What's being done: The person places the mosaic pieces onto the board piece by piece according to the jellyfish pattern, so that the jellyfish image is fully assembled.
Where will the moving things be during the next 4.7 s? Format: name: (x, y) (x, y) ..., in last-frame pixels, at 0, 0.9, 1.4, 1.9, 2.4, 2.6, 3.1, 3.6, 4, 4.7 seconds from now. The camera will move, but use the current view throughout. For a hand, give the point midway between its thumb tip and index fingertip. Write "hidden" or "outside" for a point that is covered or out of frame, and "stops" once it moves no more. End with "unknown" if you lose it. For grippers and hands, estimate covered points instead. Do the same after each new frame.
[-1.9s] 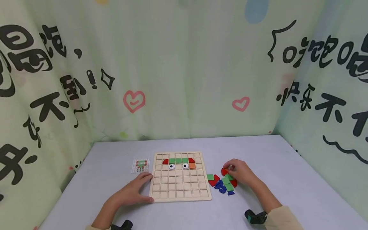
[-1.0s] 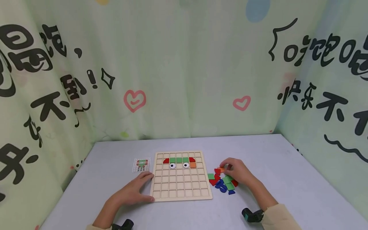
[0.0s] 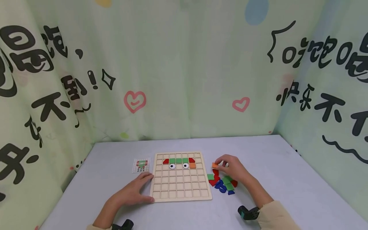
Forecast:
orange square tile: (215, 165) (192, 165) (187, 165) (179, 166) (175, 166) (175, 166) (170, 166) (165, 167) stops
right hand: (219, 165) (198, 164) (193, 164) (185, 165) (181, 165) (180, 165) (176, 165) (172, 166) (175, 166) (192, 164)

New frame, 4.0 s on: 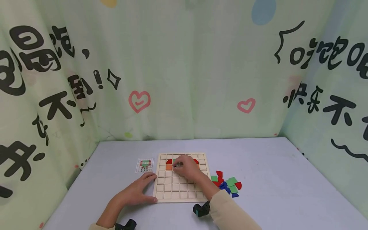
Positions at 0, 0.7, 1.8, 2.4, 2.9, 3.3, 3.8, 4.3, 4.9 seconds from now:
red quarter-circle tile: (220, 174) hidden (219, 173) (218, 173) (219, 172) (218, 170) (205, 171) (200, 172) (197, 173)
right hand: (178, 167) (196, 165) (221, 171) (221, 171) (220, 171) (218, 170) (207, 171) (203, 171) (203, 171)

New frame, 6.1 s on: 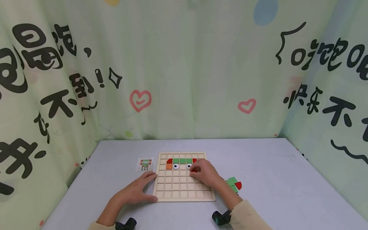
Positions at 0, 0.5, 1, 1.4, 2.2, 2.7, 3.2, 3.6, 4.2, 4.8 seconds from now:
green square tile: (214, 178) (214, 178) (214, 178) (214, 178) (214, 178) (214, 177) (212, 174) (200, 173) (190, 172) (190, 172)
right hand: (194, 171) (200, 171) (206, 170) (213, 171) (219, 176) (218, 176) (216, 173) (205, 172) (196, 172) (201, 171)

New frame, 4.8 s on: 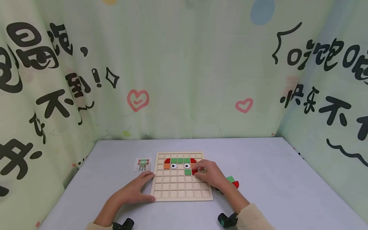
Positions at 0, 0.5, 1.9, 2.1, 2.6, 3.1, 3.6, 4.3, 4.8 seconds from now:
green square tile: hidden hidden (225, 180) (226, 180) (225, 179) (217, 175) (203, 174) (192, 172) (189, 172)
right hand: (199, 170) (214, 171) (229, 176) (229, 178) (229, 177) (221, 174) (208, 173) (198, 171) (196, 171)

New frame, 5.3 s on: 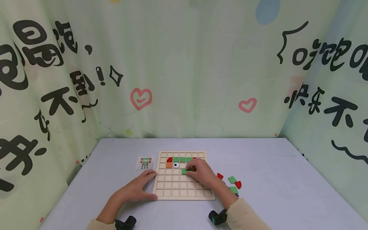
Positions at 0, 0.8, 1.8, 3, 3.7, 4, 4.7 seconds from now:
green square tile: (232, 180) (232, 180) hidden (231, 179) (219, 174) (212, 174) (199, 172)
right hand: (190, 170) (196, 170) (227, 173) (235, 178) (224, 174) (218, 174) (204, 171)

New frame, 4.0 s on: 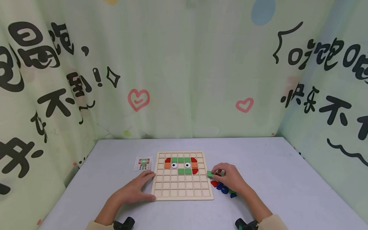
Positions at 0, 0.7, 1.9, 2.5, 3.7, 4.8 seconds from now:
green square tile: (210, 173) (197, 172) (174, 172) stops
right hand: (216, 173) (202, 171) (180, 171) (188, 170) (219, 173) (219, 171)

